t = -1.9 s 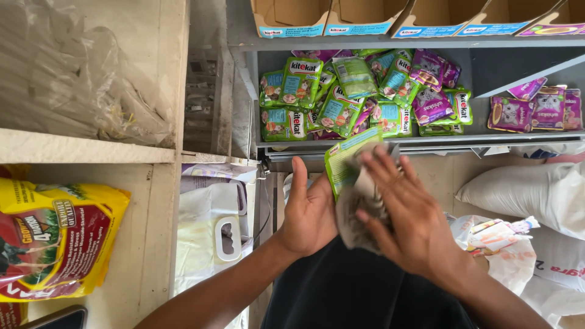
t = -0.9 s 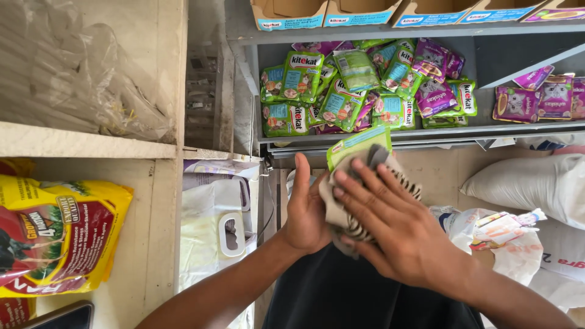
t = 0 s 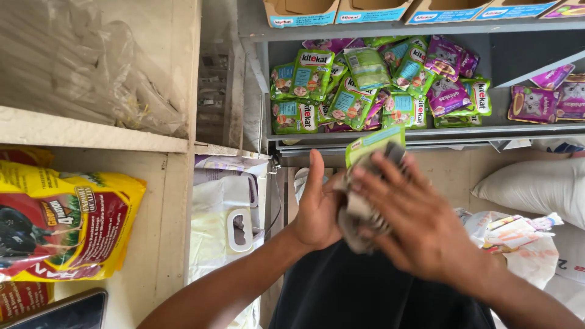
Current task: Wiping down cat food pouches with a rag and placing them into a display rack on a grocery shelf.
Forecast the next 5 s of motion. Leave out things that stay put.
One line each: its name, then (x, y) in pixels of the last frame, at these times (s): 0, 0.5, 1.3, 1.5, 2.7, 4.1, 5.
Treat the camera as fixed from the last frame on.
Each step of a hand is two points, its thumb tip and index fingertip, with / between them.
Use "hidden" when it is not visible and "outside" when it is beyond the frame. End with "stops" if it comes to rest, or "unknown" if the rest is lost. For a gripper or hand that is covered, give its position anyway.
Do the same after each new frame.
green Kitekat cat food pouch: (378, 168) (374, 163) (375, 165) (372, 162) (371, 158) (358, 150) (352, 143)
grey striped rag: (370, 201) (373, 200) (374, 204) (381, 183) (369, 194) (365, 193) (367, 200)
left hand: (312, 155)/(384, 157) (303, 155)/(376, 159) (307, 159)/(376, 166) (311, 153)/(386, 149) (305, 151)/(379, 153) (300, 150)/(371, 143) (293, 148)/(359, 138)
right hand: (363, 227)/(357, 178) (359, 234)/(352, 186) (357, 240)/(351, 193) (366, 208)/(369, 159) (366, 228)/(355, 178) (357, 228)/(346, 182) (357, 236)/(346, 192)

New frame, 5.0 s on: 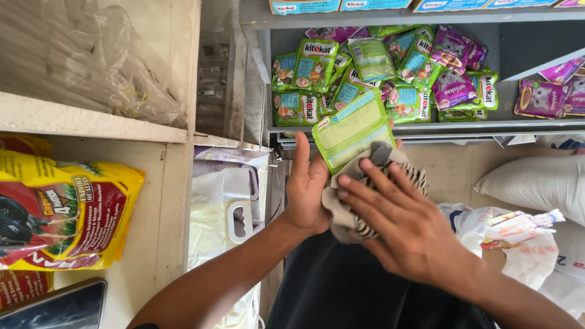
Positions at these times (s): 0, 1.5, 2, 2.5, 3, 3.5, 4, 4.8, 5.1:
green Kitekat cat food pouch: (356, 135) (344, 137) (368, 152) (375, 159) (372, 160) (390, 144) (414, 162) (440, 83) outside
grey striped rag: (370, 194) (369, 201) (370, 174) (375, 173) (382, 161) (398, 194) (475, 197) (530, 127) (436, 112)
left hand: (296, 139)/(364, 130) (295, 133)/(353, 107) (308, 140)/(378, 137) (314, 142)/(379, 144) (311, 141)/(383, 141) (330, 150)/(374, 104) (406, 175)/(404, 124) (514, 55)/outside unknown
right hand: (360, 230)/(349, 185) (366, 237)/(353, 191) (377, 202)/(361, 165) (364, 208)/(354, 163) (368, 196)/(368, 151) (383, 190)/(388, 168) (452, 181)/(458, 181) outside/(502, 80) (419, 112)/(428, 56)

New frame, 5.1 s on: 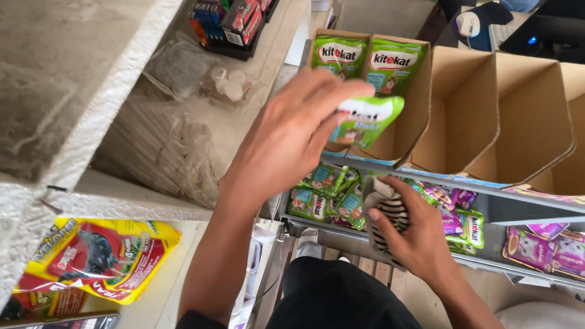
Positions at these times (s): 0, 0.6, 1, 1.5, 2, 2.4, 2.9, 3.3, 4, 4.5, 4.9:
green Kitekat cat food pouch: (364, 121) (350, 57) (353, 75) (340, 78) (340, 78) (340, 78) hidden hidden hidden hidden hidden
grey striped rag: (386, 218) (345, 173) (343, 179) (343, 178) (343, 181) (384, 233) (398, 292) (429, 320) (409, 275) (404, 286) (412, 283)
green Kitekat cat food pouch: (324, 175) (324, 175) (324, 175) hidden hidden hidden (327, 166) (337, 181) (325, 186) (321, 182) (333, 187)
left hand: (343, 117)/(368, 91) (333, 34)/(345, 15) (330, 52)/(340, 44) (360, 87)/(361, 91) (351, 88)/(351, 93) (338, 144)/(339, 144) (322, 166)/(319, 152) (335, 178)/(332, 164) (322, 192)/(307, 179) (321, 191)/(305, 182) (331, 194)/(328, 189)
right hand: (374, 215)/(384, 181) (336, 180)/(345, 140) (337, 179)/(338, 145) (337, 184)/(340, 154) (337, 190)/(334, 152) (379, 234)/(388, 214) (404, 274)/(395, 278) (434, 298)/(422, 304) (421, 259)/(412, 254) (409, 271)/(412, 250) (402, 267)/(416, 237)

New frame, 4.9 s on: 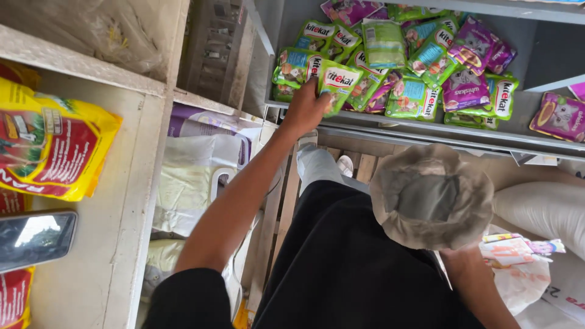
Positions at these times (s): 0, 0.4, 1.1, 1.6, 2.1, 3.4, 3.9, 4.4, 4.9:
grey striped rag: (431, 196) (441, 179) (481, 161) (353, 143) (343, 141) (344, 142) (352, 130) (360, 130) (351, 150)
green Kitekat cat food pouch: (335, 88) (351, 115) (328, 121) (337, 123) (334, 113) (337, 108) (336, 113) (342, 118) (333, 113)
left hand: (332, 96)/(328, 91) (331, 106)/(344, 110) (293, 106)/(351, 100) (295, 114)/(356, 118) (291, 111)/(351, 112) (288, 113)/(352, 110) (293, 113)/(358, 108) (292, 111)/(359, 107) (282, 102)/(356, 107)
right hand: (420, 178)/(445, 138) (414, 158)/(468, 107) (450, 130)/(436, 140) (318, 172)/(349, 119) (309, 170)/(325, 121) (320, 173)/(336, 120) (325, 163)/(345, 106) (328, 163)/(344, 109) (331, 183)/(344, 130)

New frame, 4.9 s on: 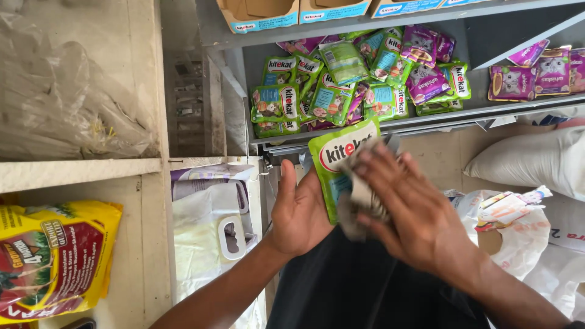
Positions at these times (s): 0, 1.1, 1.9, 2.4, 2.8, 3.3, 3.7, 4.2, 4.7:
grey striped rag: (367, 190) (372, 178) (373, 185) (367, 207) (381, 179) (379, 187) (442, 199) (493, 266) outside
green Kitekat cat food pouch: (350, 169) (364, 174) (352, 165) (362, 166) (367, 171) (369, 163) (406, 172) (490, 224) (554, 313)
left hand: (285, 161)/(357, 147) (302, 166)/(369, 157) (282, 157)/(356, 146) (295, 161)/(360, 153) (301, 162)/(372, 151) (297, 157)/(372, 152) (352, 139)/(417, 160) (451, 167)/(501, 220) (515, 251)/(566, 317)
right hand: (357, 225)/(356, 175) (356, 212)/(357, 163) (357, 222)/(357, 176) (353, 242)/(350, 192) (360, 220)/(360, 170) (364, 225)/(362, 179) (404, 218)/(429, 177) (446, 258)/(500, 244) outside/(551, 328)

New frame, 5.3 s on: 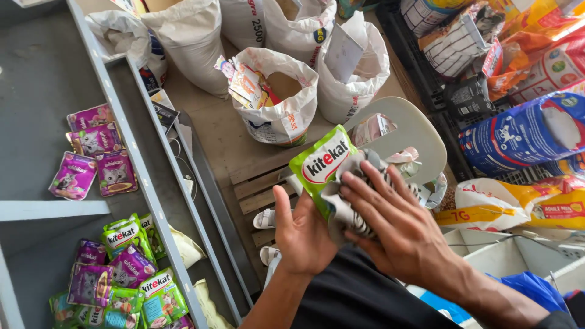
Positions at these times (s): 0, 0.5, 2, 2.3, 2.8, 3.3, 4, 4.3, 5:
grey striped rag: (361, 196) (355, 196) (329, 194) (297, 206) (241, 264) outside outside outside outside
green Kitekat cat food pouch: (334, 174) (328, 172) (271, 166) (239, 171) outside outside outside outside outside
left hand: (275, 189)/(336, 163) (276, 188)/(331, 164) (230, 191)/(272, 139) (211, 212)/(228, 165) outside outside outside outside outside
right hand: (345, 239)/(341, 193) (339, 242)/(334, 196) (331, 234)/(310, 194) (305, 245)/(277, 209) (261, 269)/(218, 262) outside outside outside outside

